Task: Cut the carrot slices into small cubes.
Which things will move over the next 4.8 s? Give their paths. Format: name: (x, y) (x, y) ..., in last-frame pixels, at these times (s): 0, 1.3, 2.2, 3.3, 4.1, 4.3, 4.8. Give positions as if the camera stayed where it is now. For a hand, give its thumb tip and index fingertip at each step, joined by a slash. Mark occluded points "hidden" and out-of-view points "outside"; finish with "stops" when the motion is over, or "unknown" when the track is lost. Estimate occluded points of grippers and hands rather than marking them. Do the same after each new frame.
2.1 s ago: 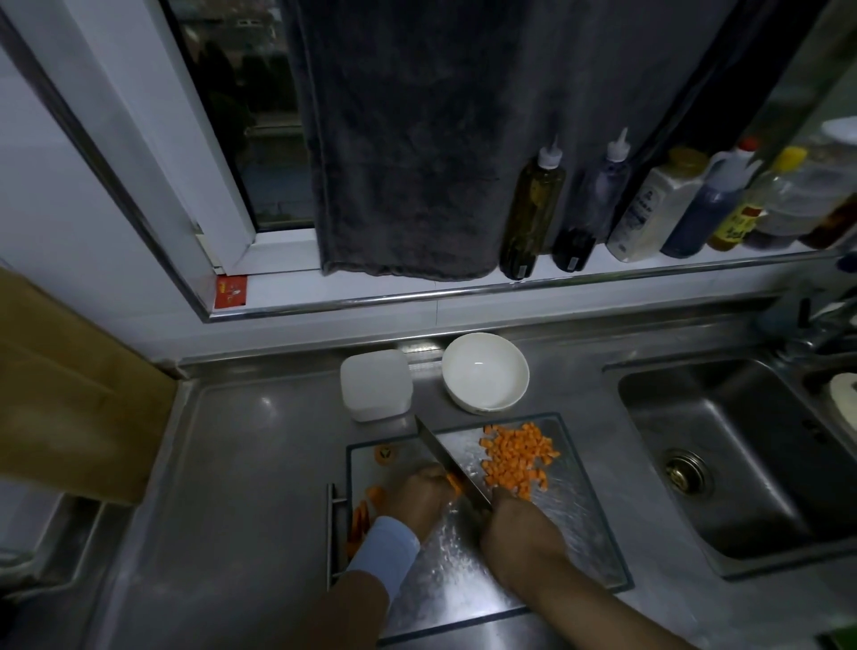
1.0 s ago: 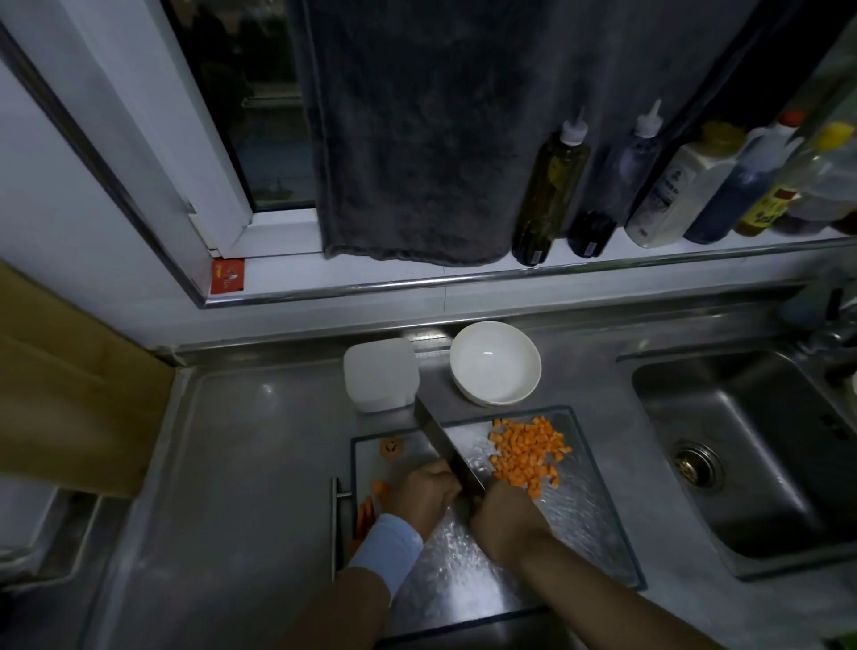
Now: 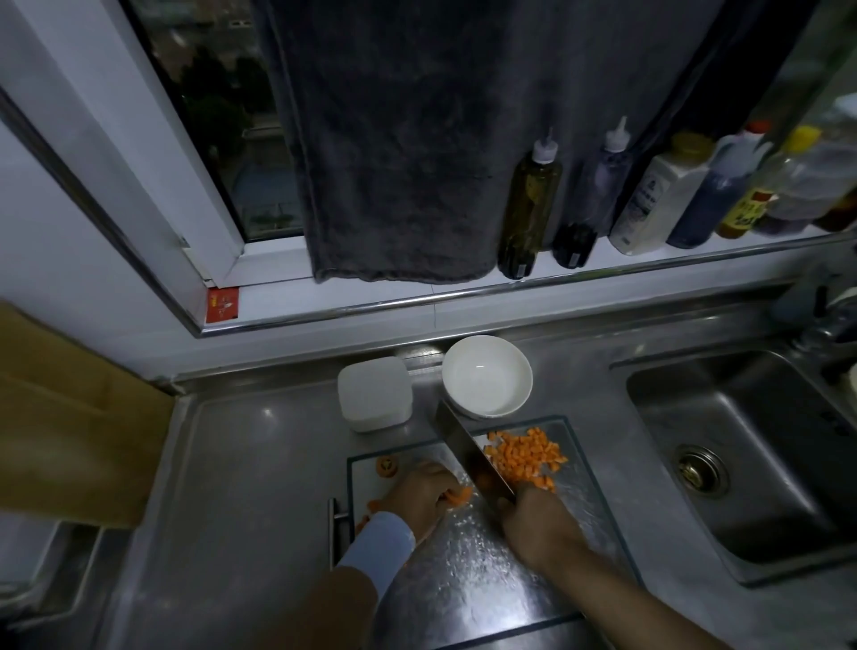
steel cleaver: (482, 472) (471, 492) (479, 501) (479, 515) (487, 524) (478, 515) (509, 493)
small bunch of carrot slices: (457, 496) (464, 496) (466, 505) (466, 520) hidden hidden hidden
left hand: (457, 495)/(462, 486) (458, 493)/(468, 498) (464, 509)/(471, 506) (461, 516)/(463, 516) (456, 512)/(460, 519) (456, 511)/(460, 516) (477, 496)/(484, 497)
right hand: (502, 497)/(510, 499) (505, 523)/(505, 516) (499, 530)/(508, 531) (497, 543)/(502, 541) (506, 559)/(513, 554) (497, 547)/(504, 544) (528, 520)/(532, 517)

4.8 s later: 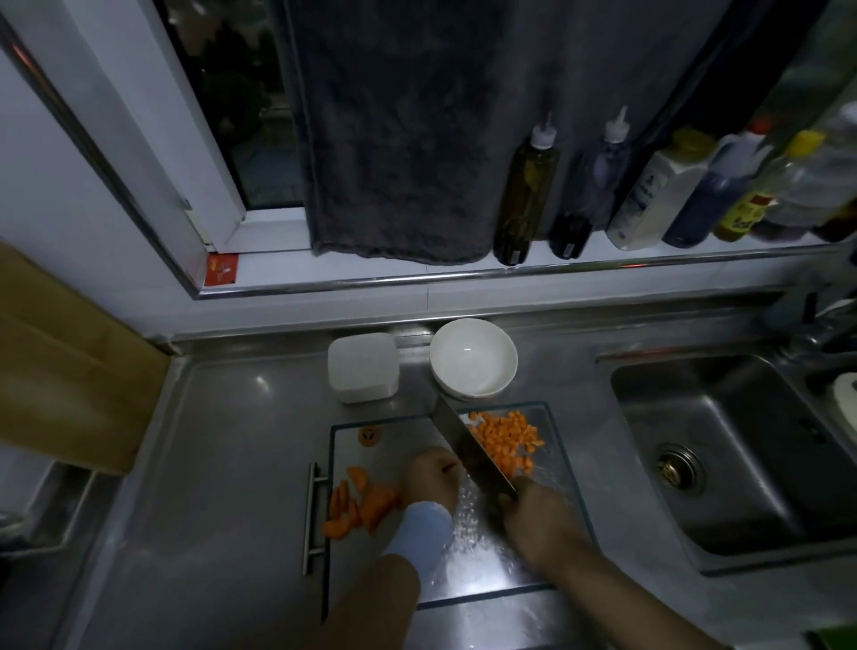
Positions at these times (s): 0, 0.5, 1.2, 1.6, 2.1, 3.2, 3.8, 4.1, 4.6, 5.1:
steel cleaver: (482, 466) (439, 472) (443, 461) (448, 470) (460, 477) (476, 481) (460, 479) (460, 489) (456, 498) (451, 488)
stack of carrot slices: (339, 500) hidden hidden (421, 486) (443, 502) (460, 506) (447, 494) stops
left hand: (453, 469)/(459, 471) (340, 475)/(354, 454) (341, 476)/(344, 478) (415, 480)/(419, 497) (427, 485)/(431, 477) (470, 511)/(466, 498) (442, 517)/(450, 516) (443, 512)/(452, 514) (445, 506)/(449, 505) (443, 518)/(449, 514)
right hand: (498, 492)/(503, 491) (462, 497)/(463, 496) (459, 494)/(466, 506) (457, 498)/(469, 508) (480, 508)/(484, 516) (493, 507)/(492, 507) (473, 508)/(480, 517) (487, 521)/(485, 516) (489, 538)/(488, 524) (471, 524)/(475, 519)

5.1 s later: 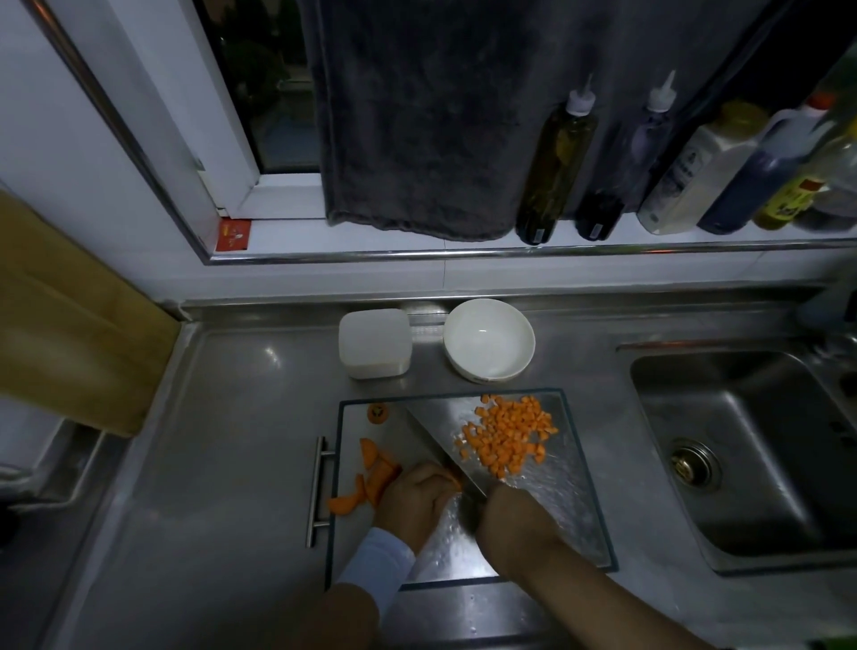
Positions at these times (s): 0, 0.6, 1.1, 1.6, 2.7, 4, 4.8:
steel cleaver: (459, 470) (459, 474) (460, 481) (451, 469) (492, 451) (459, 482) (448, 457)
left hand: (449, 499)/(455, 496) (450, 501)/(457, 501) (443, 512)/(452, 503) (445, 494)/(453, 500) (454, 480)/(456, 466) (448, 482)/(450, 483) (443, 503)/(446, 508)
right hand: (478, 508)/(482, 503) (478, 508)/(484, 505) (490, 521)/(491, 510) (467, 503)/(470, 500) (511, 475)/(516, 479) (484, 518)/(486, 510) (471, 499)/(475, 500)

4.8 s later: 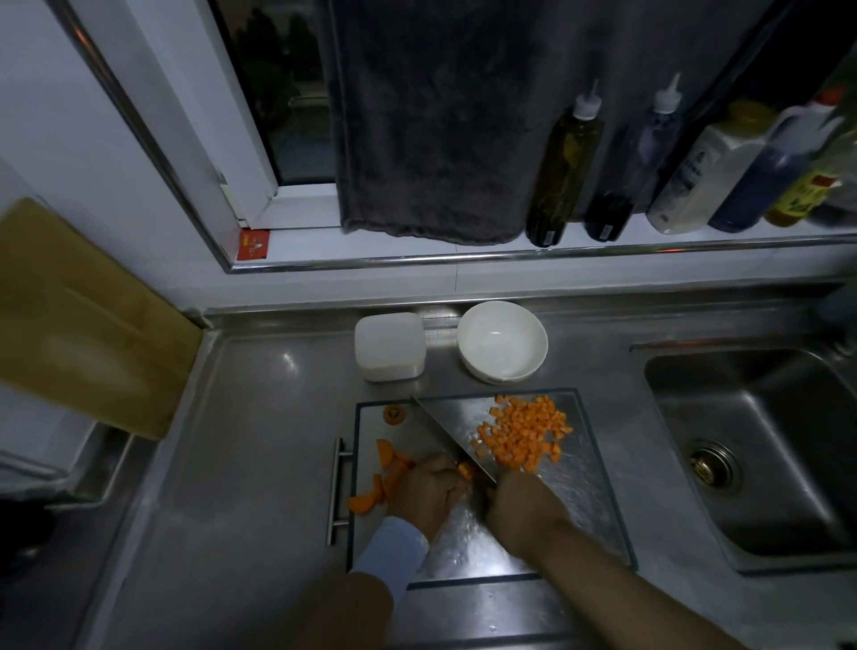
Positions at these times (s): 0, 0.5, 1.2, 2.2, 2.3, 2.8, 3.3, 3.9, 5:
steel cleaver: (465, 456) (479, 477) (461, 463) (471, 478) (467, 474) (464, 470) (468, 478) (455, 465) (475, 483)
left hand: (461, 502)/(463, 506) (462, 477)/(470, 476) (462, 489)/(465, 493) (456, 484)/(461, 494) (458, 486)/(463, 494) (452, 491)/(459, 489) (450, 499)/(461, 497) (451, 501)/(458, 498) (446, 488)/(452, 497)
right hand: (489, 497)/(493, 498) (503, 511)/(509, 507) (486, 496)/(491, 495) (497, 513)/(502, 506) (492, 506)/(497, 501) (485, 506)/(491, 503) (488, 510)/(499, 507) (475, 498)/(479, 496) (496, 517)/(500, 512)

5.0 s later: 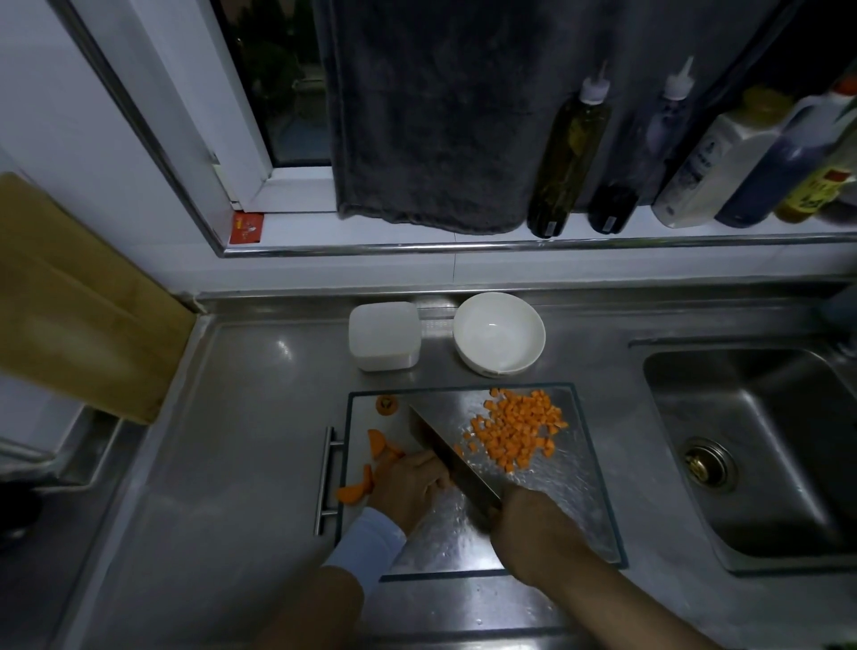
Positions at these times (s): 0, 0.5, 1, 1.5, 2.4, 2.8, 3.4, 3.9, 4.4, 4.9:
steel cleaver: (466, 477) (451, 460) (502, 417) (520, 409) (458, 460) (467, 459) (454, 456) (466, 446) (470, 448) (471, 452)
stack of carrot slices: (446, 476) (464, 461) (482, 447) hidden hidden hidden hidden hidden hidden hidden
half-moon carrot slice: (349, 493) (349, 493) (349, 493) (349, 493) (349, 493) (349, 494) (415, 467) (441, 477) (441, 477) (443, 491)
half-moon carrot slice: (376, 441) (376, 441) (376, 441) (376, 441) (376, 441) (376, 441) (378, 444) (379, 446) (405, 432) (444, 483)
left hand: (436, 481)/(442, 491) (437, 477)/(442, 486) (472, 426)/(482, 432) (458, 420)/(461, 428) (340, 432)/(360, 418) (346, 503)/(350, 495) (404, 470)/(412, 468) (378, 437)/(393, 417) (407, 440)/(411, 437) (432, 472)/(422, 500)
right hand: (486, 512)/(490, 507) (475, 495)/(479, 500) (519, 450)/(525, 463) (542, 444)/(546, 466) (471, 481)/(476, 491) (474, 486)/(480, 503) (462, 486)/(472, 498) (478, 478)/(487, 492) (485, 479)/(494, 493) (488, 483)/(491, 501)

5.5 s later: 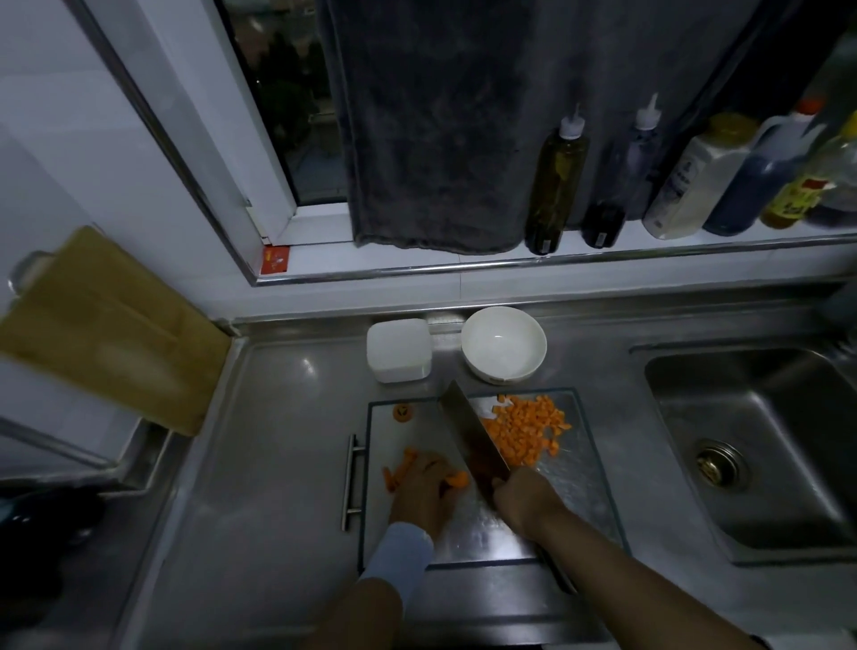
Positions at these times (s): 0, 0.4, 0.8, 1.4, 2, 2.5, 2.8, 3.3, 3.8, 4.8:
steel cleaver: (482, 453) (481, 458) (479, 467) (465, 469) (467, 479) (475, 464) (491, 451) (518, 451) (518, 452) (498, 470)
left hand: (455, 478)/(456, 463) (450, 488)/(462, 482) (456, 486)/(467, 482) (446, 532)/(460, 508) (453, 510)/(466, 495) (457, 480)/(462, 482) (452, 476)/(448, 478) (512, 426)/(508, 423) (530, 426)/(544, 433) (451, 490)/(455, 482)
right hand: (499, 477)/(505, 492) (501, 485)/(508, 492) (493, 492)/(495, 495) (486, 500)/(494, 495) (498, 520)/(499, 503) (510, 500)/(508, 487) (545, 473)/(533, 451) (565, 486)/(555, 461) (575, 503)/(564, 476) (515, 489)/(517, 486)

